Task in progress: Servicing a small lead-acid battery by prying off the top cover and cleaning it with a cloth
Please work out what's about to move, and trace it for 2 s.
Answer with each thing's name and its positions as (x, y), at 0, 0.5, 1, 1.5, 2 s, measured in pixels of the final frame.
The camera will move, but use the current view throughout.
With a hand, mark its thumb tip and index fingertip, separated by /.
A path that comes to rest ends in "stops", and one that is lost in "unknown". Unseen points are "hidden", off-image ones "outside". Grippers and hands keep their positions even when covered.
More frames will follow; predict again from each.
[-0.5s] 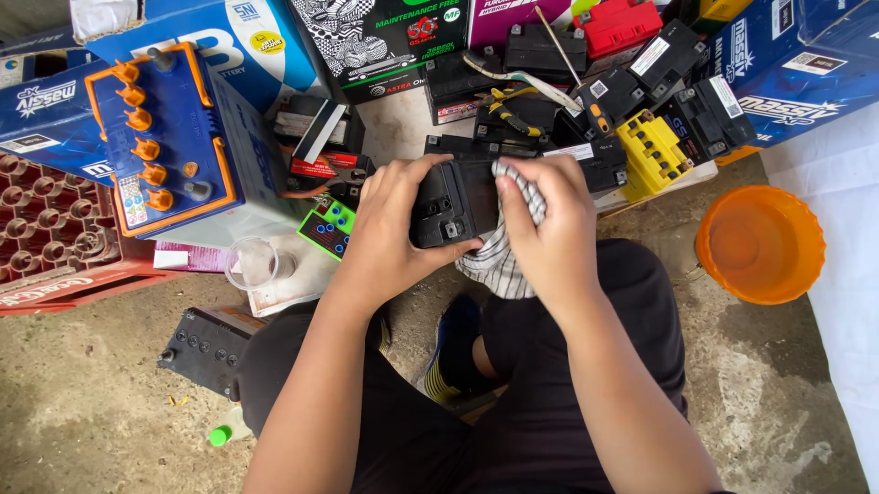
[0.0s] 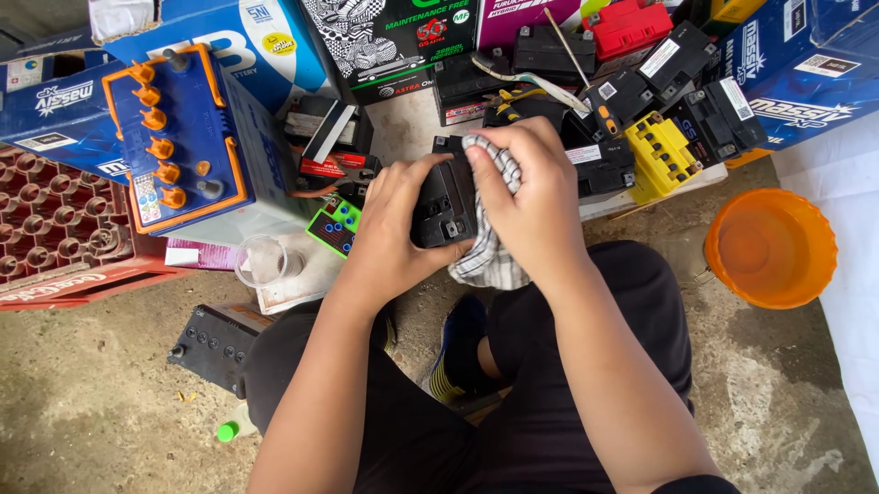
striped white cloth: (488, 236) (498, 254) (516, 228) (481, 240) (517, 238)
right hand: (473, 147)/(473, 132) (490, 206)/(488, 186) (510, 143)/(514, 135) (464, 180)/(462, 162) (518, 164)/(520, 152)

